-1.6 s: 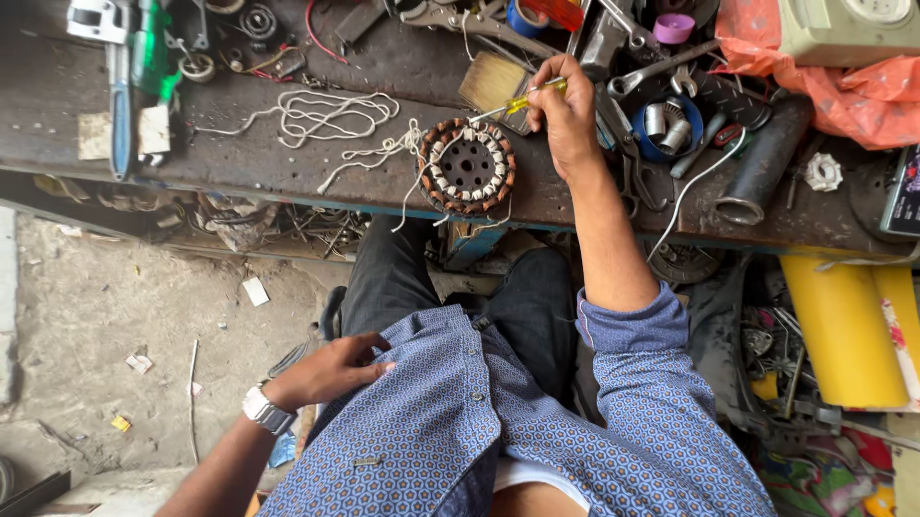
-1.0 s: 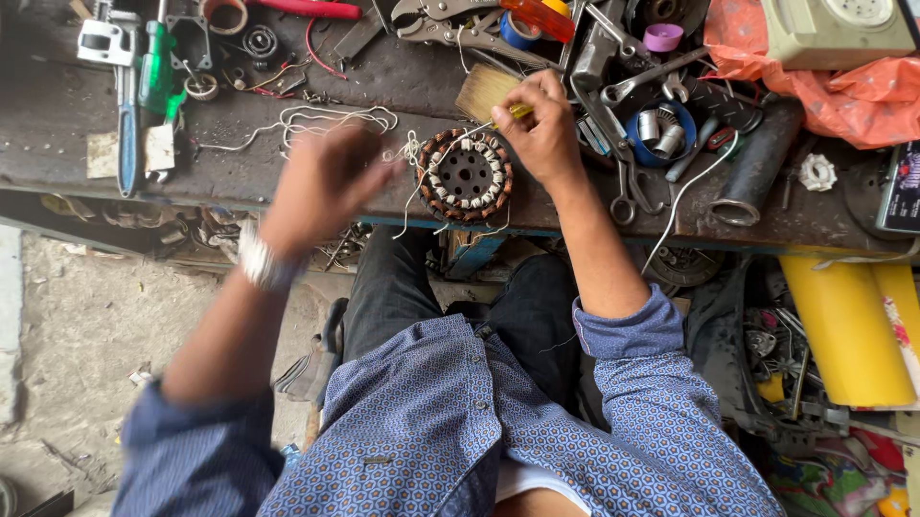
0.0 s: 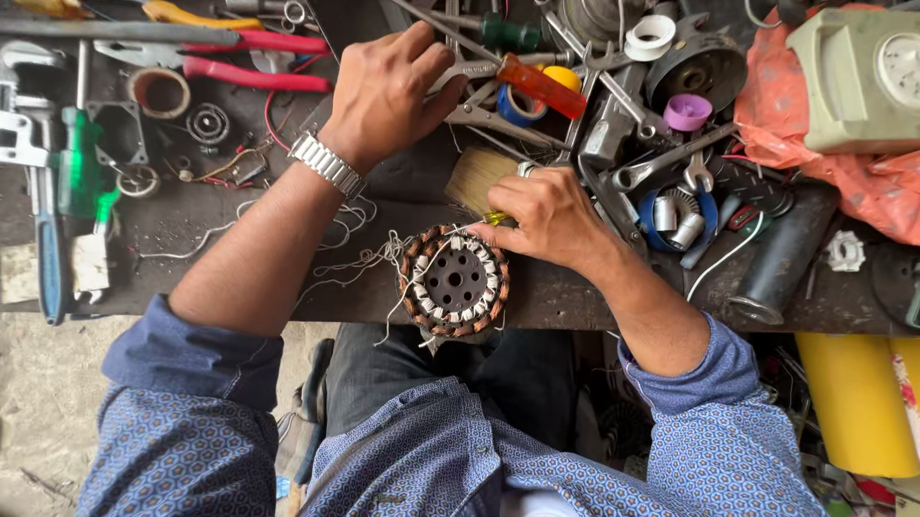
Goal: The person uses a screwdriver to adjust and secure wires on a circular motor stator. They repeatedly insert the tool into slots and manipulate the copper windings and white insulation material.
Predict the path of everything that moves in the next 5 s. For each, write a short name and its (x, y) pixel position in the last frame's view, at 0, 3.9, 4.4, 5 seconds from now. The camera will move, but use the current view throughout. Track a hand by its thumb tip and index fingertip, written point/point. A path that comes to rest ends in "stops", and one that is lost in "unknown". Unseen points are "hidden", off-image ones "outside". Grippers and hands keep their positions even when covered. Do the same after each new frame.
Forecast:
yellow-handled screwdriver: (492, 220) (543, 193) (539, 204) (539, 219)
left hand: (457, 81)/(445, 63) (469, 60)/(461, 56) (472, 66)/(456, 63) (471, 68)/(461, 65)
right hand: (471, 233)/(512, 214) (529, 213)/(521, 197) (545, 228)/(521, 218) (532, 246)/(517, 231)

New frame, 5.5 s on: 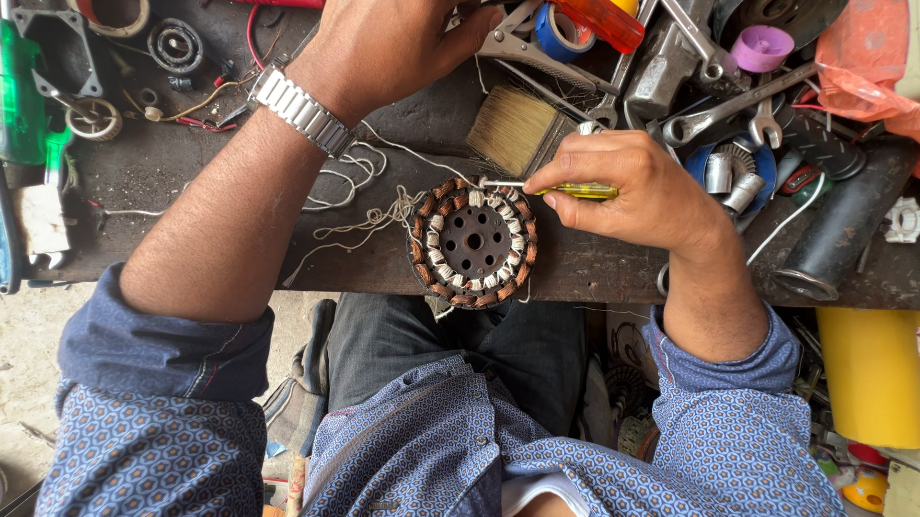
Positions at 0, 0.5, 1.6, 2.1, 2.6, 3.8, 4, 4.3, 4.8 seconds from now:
yellow-handled screwdriver: (553, 188) (548, 190) (580, 156) (540, 177) (538, 163) (540, 172) stops
left hand: (484, 18)/(472, 7) (483, 21)/(477, 9) (484, 30)/(480, 11) (484, 34)/(477, 16) (494, 38)/(476, 28) (494, 40)/(473, 32) (495, 40)/(474, 32) (496, 43)/(471, 37) (494, 47)/(475, 42)
right hand: (550, 204)/(532, 187) (552, 212)/(526, 167) (548, 170)/(568, 146) (536, 198)/(536, 170) (532, 180)/(537, 151) (540, 187)/(544, 160) (540, 189)/(545, 160) (537, 194)/(542, 167) (532, 190)/(537, 165)

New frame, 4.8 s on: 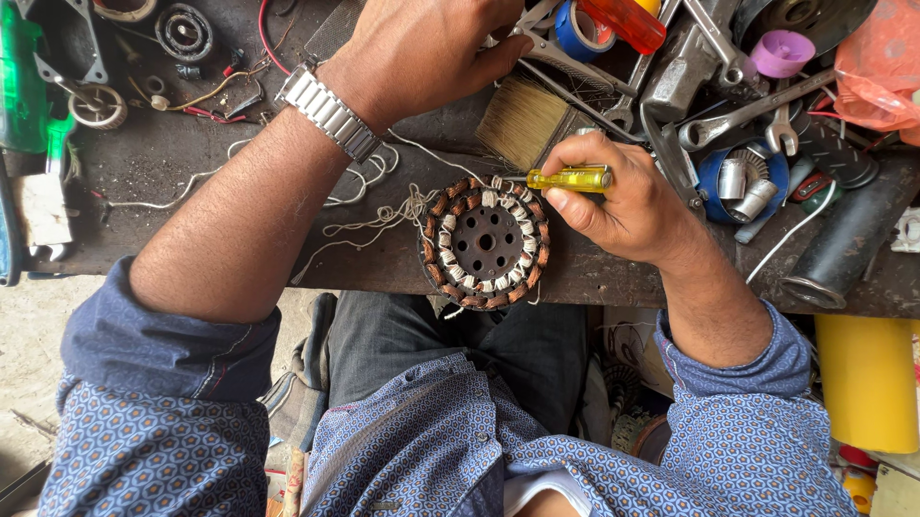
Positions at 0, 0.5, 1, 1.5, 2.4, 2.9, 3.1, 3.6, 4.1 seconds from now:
yellow-handled screwdriver: (558, 178) (563, 174) (566, 157) (561, 188) (569, 192) (553, 200) (562, 196) (559, 187) (588, 117)
left hand: (516, 44)/(497, 38) (519, 45)/(498, 36) (518, 46)/(500, 35) (520, 49)/(499, 41) (530, 56)/(502, 45) (523, 58)/(500, 49) (525, 63)/(498, 52) (527, 60)/(500, 49) (503, 78)/(505, 58)
right hand: (550, 192)/(556, 167) (559, 187)/(561, 163) (567, 165)/(560, 151) (560, 200)/(557, 178) (571, 202)/(569, 180) (543, 207)/(548, 194) (551, 210)/(557, 201) (558, 205)/(553, 191) (583, 123)/(603, 123)

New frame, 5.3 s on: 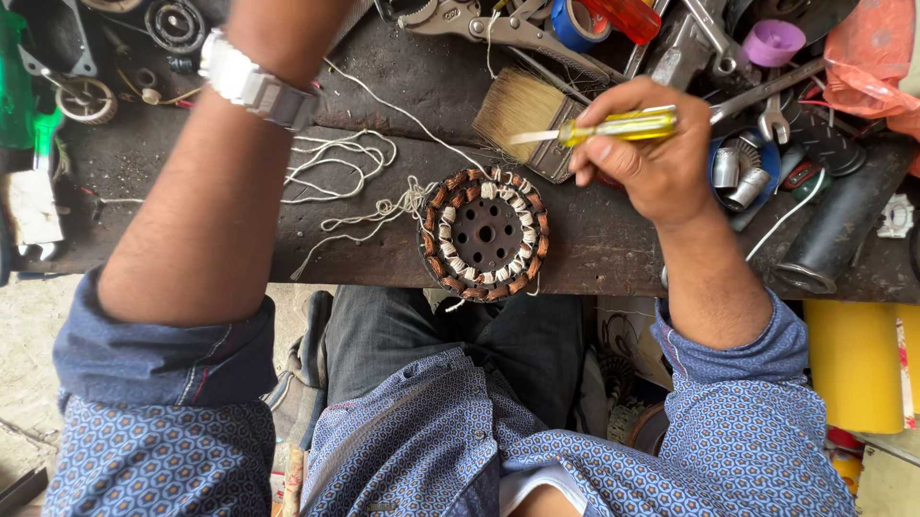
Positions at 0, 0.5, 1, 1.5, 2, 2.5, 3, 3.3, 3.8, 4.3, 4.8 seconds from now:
yellow-handled screwdriver: (597, 131) (566, 163) (563, 184) (569, 167) (568, 172) (564, 172) (573, 158) (565, 169) (584, 136) stops
long white string: hidden hidden (362, 164) (361, 163) (365, 170) (364, 166) (361, 169) (361, 170) (360, 179) (364, 185) (264, 152)
right hand: (596, 138)/(589, 127) (558, 171)/(555, 162) (556, 195)/(552, 182) (563, 185)/(554, 170) (569, 184)/(557, 170) (563, 187)/(552, 170) (569, 167)/(557, 158) (561, 181)/(555, 166) (577, 142)/(578, 129) (566, 140)/(572, 126) (565, 133)/(572, 120)

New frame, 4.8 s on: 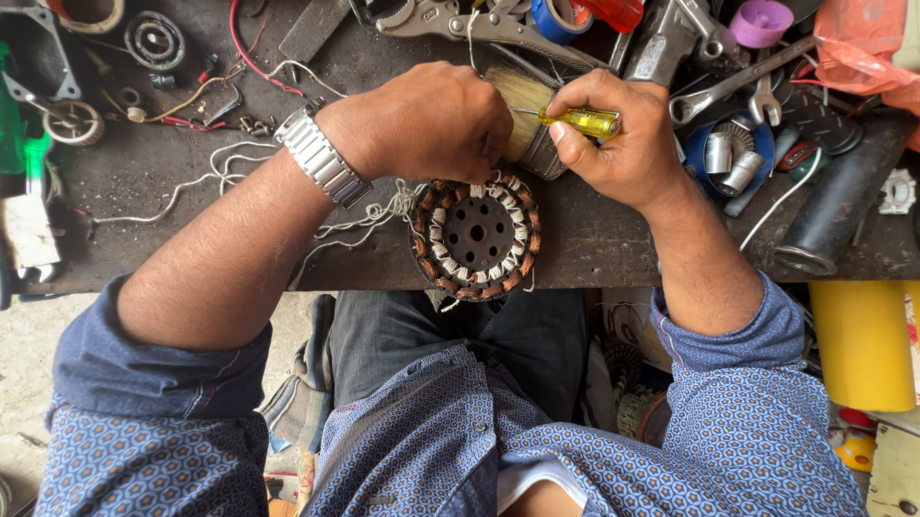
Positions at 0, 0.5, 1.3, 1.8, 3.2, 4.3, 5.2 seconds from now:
yellow-handled screwdriver: (571, 119) (575, 122) (573, 112) (575, 113) (578, 135) (560, 154) (582, 108)
long white string: (252, 158) (248, 159) (245, 160) (245, 163) (354, 183) (355, 182) (362, 173)
left hand: (483, 176)/(485, 158) (484, 171)/(485, 158) (480, 175)/(483, 159) (485, 177)/(488, 161) (491, 160)/(506, 149) (484, 165)/(483, 154) (530, 58)/(522, 22)
right hand: (554, 123)/(561, 110) (556, 122)/(562, 112) (555, 112)/(566, 108) (553, 114)/(567, 108) (580, 135)/(565, 134) (566, 163)/(548, 158) (556, 113)/(562, 93)

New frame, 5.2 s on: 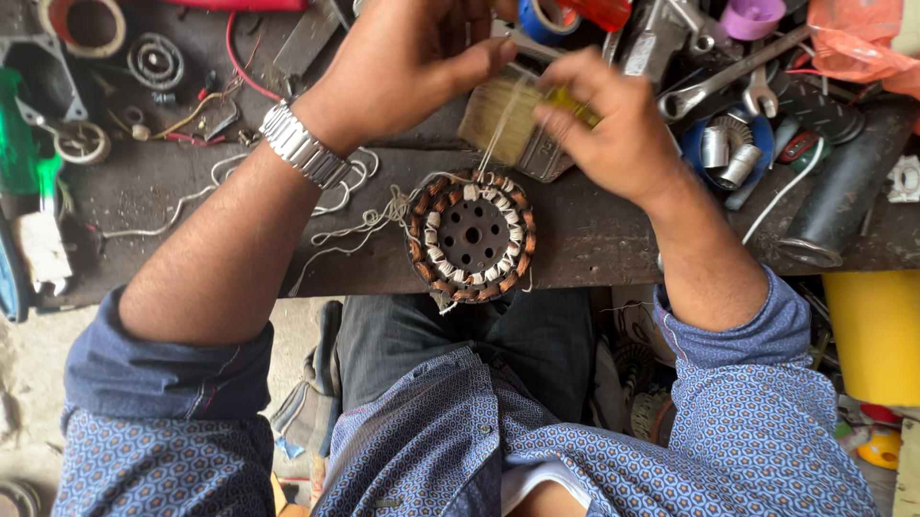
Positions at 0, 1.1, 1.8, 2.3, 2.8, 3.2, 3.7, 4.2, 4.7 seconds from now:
yellow-handled screwdriver: (566, 105) (560, 102) (552, 131) (550, 134) (557, 137) (552, 139) (550, 150) stops
long white string: (352, 178) (344, 195) (351, 184) stops
left hand: (510, 59)/(500, 25) (478, 184)/(480, 167) (466, 157)/(474, 148) (472, 163)/(476, 156) (483, 166)/(482, 155) (481, 163)/(482, 150) (483, 166)/(482, 152) (477, 163)/(474, 152) (474, 157)/(475, 147)
right hand: (541, 112)/(546, 92) (555, 118)/(565, 93) (553, 131)/(550, 123) (560, 134)/(553, 128) (568, 143)/(561, 135) (568, 147)/(561, 136) (564, 159)/(548, 144) (560, 157)/(534, 150) (565, 155)/(537, 149)

